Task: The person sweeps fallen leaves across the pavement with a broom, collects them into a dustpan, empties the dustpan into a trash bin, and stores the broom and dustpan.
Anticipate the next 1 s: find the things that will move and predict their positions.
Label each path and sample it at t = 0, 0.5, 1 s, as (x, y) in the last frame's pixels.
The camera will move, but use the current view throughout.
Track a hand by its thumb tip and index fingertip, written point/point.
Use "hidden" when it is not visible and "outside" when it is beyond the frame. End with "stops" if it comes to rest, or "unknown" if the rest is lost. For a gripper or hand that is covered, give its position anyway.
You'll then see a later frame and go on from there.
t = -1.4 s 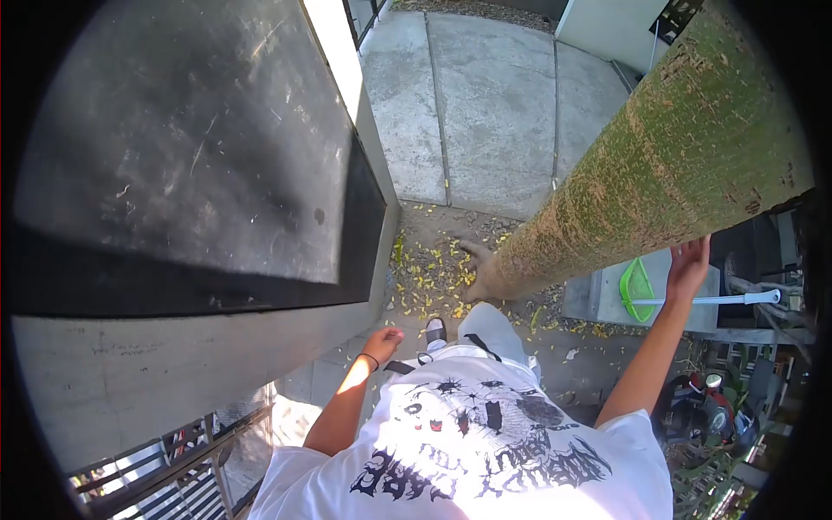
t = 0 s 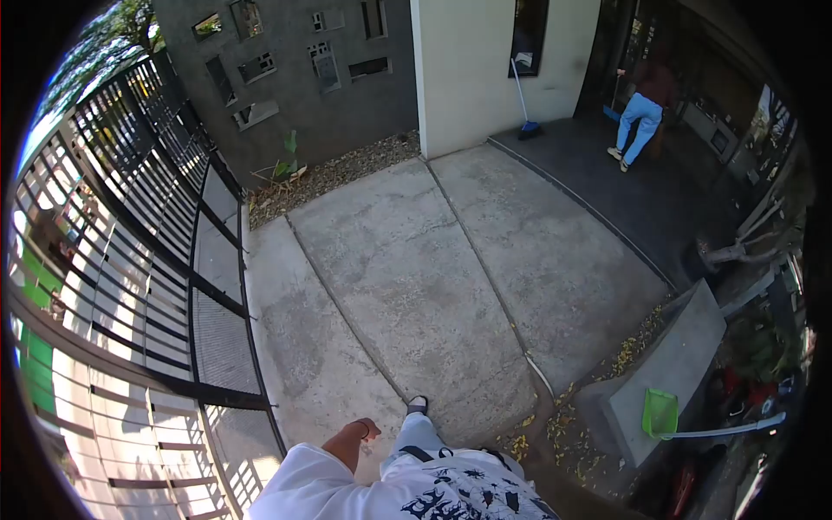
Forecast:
left hand: (373, 437)/(369, 441) (448, 286)/(447, 287) (418, 261)/(414, 269)
right hand: (606, 386)/(596, 385) (526, 472)/(524, 470) (544, 322)/(546, 329)

